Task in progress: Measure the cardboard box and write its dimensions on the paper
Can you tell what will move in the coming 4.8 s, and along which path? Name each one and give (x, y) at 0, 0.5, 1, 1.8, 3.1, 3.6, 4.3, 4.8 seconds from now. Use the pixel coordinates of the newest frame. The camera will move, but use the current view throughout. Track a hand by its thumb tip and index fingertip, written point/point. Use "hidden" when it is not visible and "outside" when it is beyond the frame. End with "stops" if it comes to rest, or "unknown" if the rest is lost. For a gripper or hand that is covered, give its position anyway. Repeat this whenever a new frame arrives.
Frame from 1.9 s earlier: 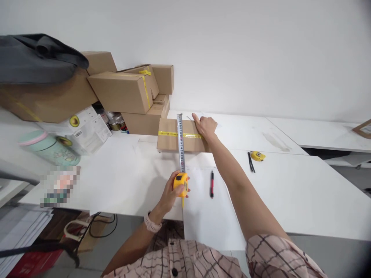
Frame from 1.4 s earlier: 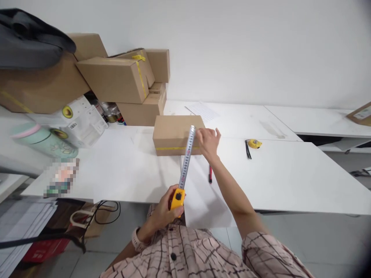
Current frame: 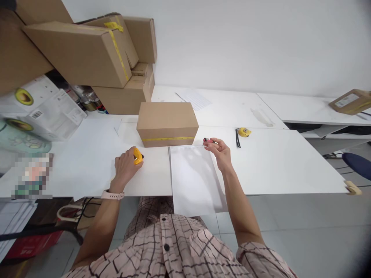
left hand: (141, 160)/(135, 148) (196, 166)/(199, 161) (201, 162)/(200, 157) stops
right hand: (210, 144)/(211, 141) (204, 138)/(202, 145) (200, 144)/(205, 148) stops

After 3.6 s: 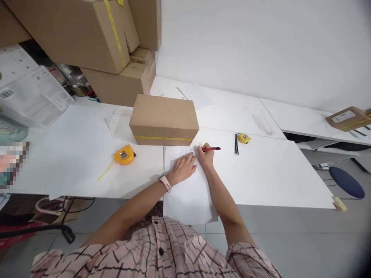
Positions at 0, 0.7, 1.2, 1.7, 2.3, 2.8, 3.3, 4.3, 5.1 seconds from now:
orange-yellow tape measure with yellow strap: (125, 155) (125, 155) (125, 155) (123, 154) (152, 160) (131, 113) (113, 103) (168, 174) (173, 154)
red and black pen: (210, 149) (209, 149) (209, 149) (199, 166) (196, 171) stops
left hand: (195, 165)/(195, 160) (195, 166)/(195, 160) (195, 166)/(195, 160) (146, 160)/(145, 154) (153, 174)/(150, 149) (130, 111)/(132, 103) unknown
right hand: (199, 147)/(204, 151) (199, 147)/(204, 151) (199, 147)/(204, 151) (205, 158)/(198, 154) (159, 158)/(157, 160) (206, 102)/(205, 114) (195, 108)/(196, 117) (180, 93)/(181, 103) (167, 93)/(170, 101)

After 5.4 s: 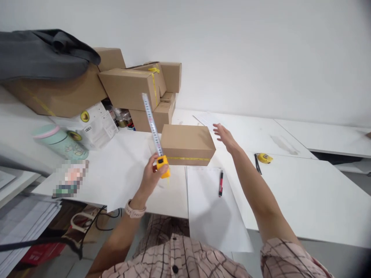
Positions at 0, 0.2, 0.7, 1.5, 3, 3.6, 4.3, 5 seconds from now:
orange-yellow tape measure with yellow strap: (163, 166) (163, 160) (180, 158) (181, 176) (178, 222) (171, 175) (161, 171) (161, 171)
small cardboard box with yellow tape stripe: (187, 145) (188, 145) (193, 136) (191, 135) (187, 140) stops
red and black pen: (221, 184) (221, 184) (221, 184) (221, 184) (221, 184) (222, 183) (233, 182) (225, 180)
left hand: (170, 164)/(166, 157) (165, 156)/(164, 153) (186, 154)/(183, 149) (187, 173)/(186, 170) (183, 236)/(186, 210) (175, 182)/(172, 163) (200, 203)/(197, 186) (199, 204)/(195, 187)
right hand: (216, 123)/(211, 125) (212, 141)/(208, 136) (206, 121)/(205, 123) (207, 121)/(200, 116) (226, 151)/(214, 158) (218, 175)/(223, 173) (229, 183)/(234, 179) (226, 180)/(226, 176)

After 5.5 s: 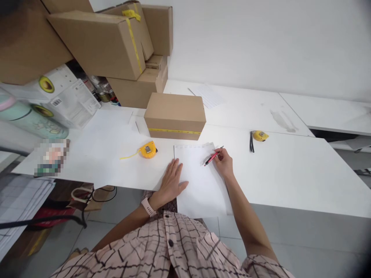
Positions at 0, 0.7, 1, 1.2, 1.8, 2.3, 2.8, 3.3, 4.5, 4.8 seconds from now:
red and black pen: (213, 157) (212, 156) (214, 155) (242, 153) (220, 144) (222, 141) (221, 140) stops
left hand: (186, 181)/(182, 165) (191, 169)/(189, 166) (202, 163)/(204, 156) (204, 164)/(205, 156) (208, 164)/(208, 152) (208, 161)/(208, 150) stops
right hand: (213, 156)/(215, 152) (212, 155)/(214, 151) (214, 153)/(217, 151) (234, 142)/(229, 146) (208, 141)/(211, 142) (210, 142)/(213, 146) stops

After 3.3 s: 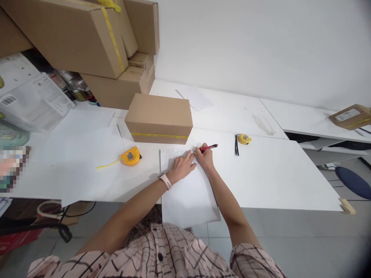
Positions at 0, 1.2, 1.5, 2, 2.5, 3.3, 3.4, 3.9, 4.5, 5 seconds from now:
orange-yellow tape measure with yellow strap: (131, 157) (131, 157) (131, 157) (131, 157) (131, 157) (131, 157) (134, 156) (143, 151) (115, 101) (106, 100)
red and black pen: (207, 148) (207, 146) (207, 146) (207, 146) (208, 146) (186, 187) stops
left hand: (195, 164)/(194, 155) (195, 164)/(195, 155) (196, 164)/(195, 154) (195, 164)/(195, 154) (196, 164)/(195, 154) (164, 163)/(164, 158) (145, 164)/(142, 156) (133, 153)/(138, 145) (106, 92)/(113, 94) (100, 89)/(101, 90)
right hand: (197, 147)/(201, 152) (198, 148)/(202, 151) (198, 148)/(202, 151) (199, 148)/(202, 151) (199, 148)/(202, 151) (205, 166)/(196, 157) (204, 163)/(195, 155) (160, 147)/(153, 150) (186, 98)/(190, 104) (188, 109)/(192, 112)

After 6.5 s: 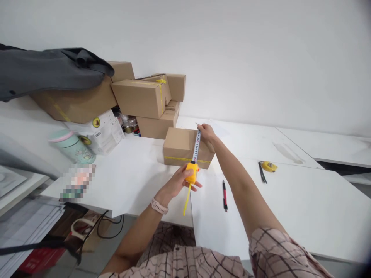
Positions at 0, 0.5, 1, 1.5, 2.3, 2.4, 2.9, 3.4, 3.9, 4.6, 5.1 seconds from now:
orange-yellow tape measure with yellow strap: (191, 173) (193, 164) (182, 163) (161, 153) (195, 178) (196, 179) (194, 180) (193, 180) (177, 200) (191, 211) (164, 180)
left hand: (195, 172)/(199, 170) (193, 157)/(198, 157) (183, 159)/(186, 155) (164, 150)/(164, 147) (200, 177)/(199, 169) (200, 179)/(199, 170) (200, 181)/(197, 170) (198, 181)/(196, 171) (182, 208)/(181, 186) (196, 220)/(192, 196) (170, 186)/(166, 171)
right hand: (198, 125)/(199, 131) (192, 128)/(193, 132) (205, 118)/(202, 124) (206, 138)/(209, 133) (207, 122)/(204, 132) (206, 122)/(204, 133) (201, 124)/(203, 131) (201, 123)/(204, 131) (194, 146)/(195, 146) (211, 186)/(206, 190) (226, 189)/(222, 186)

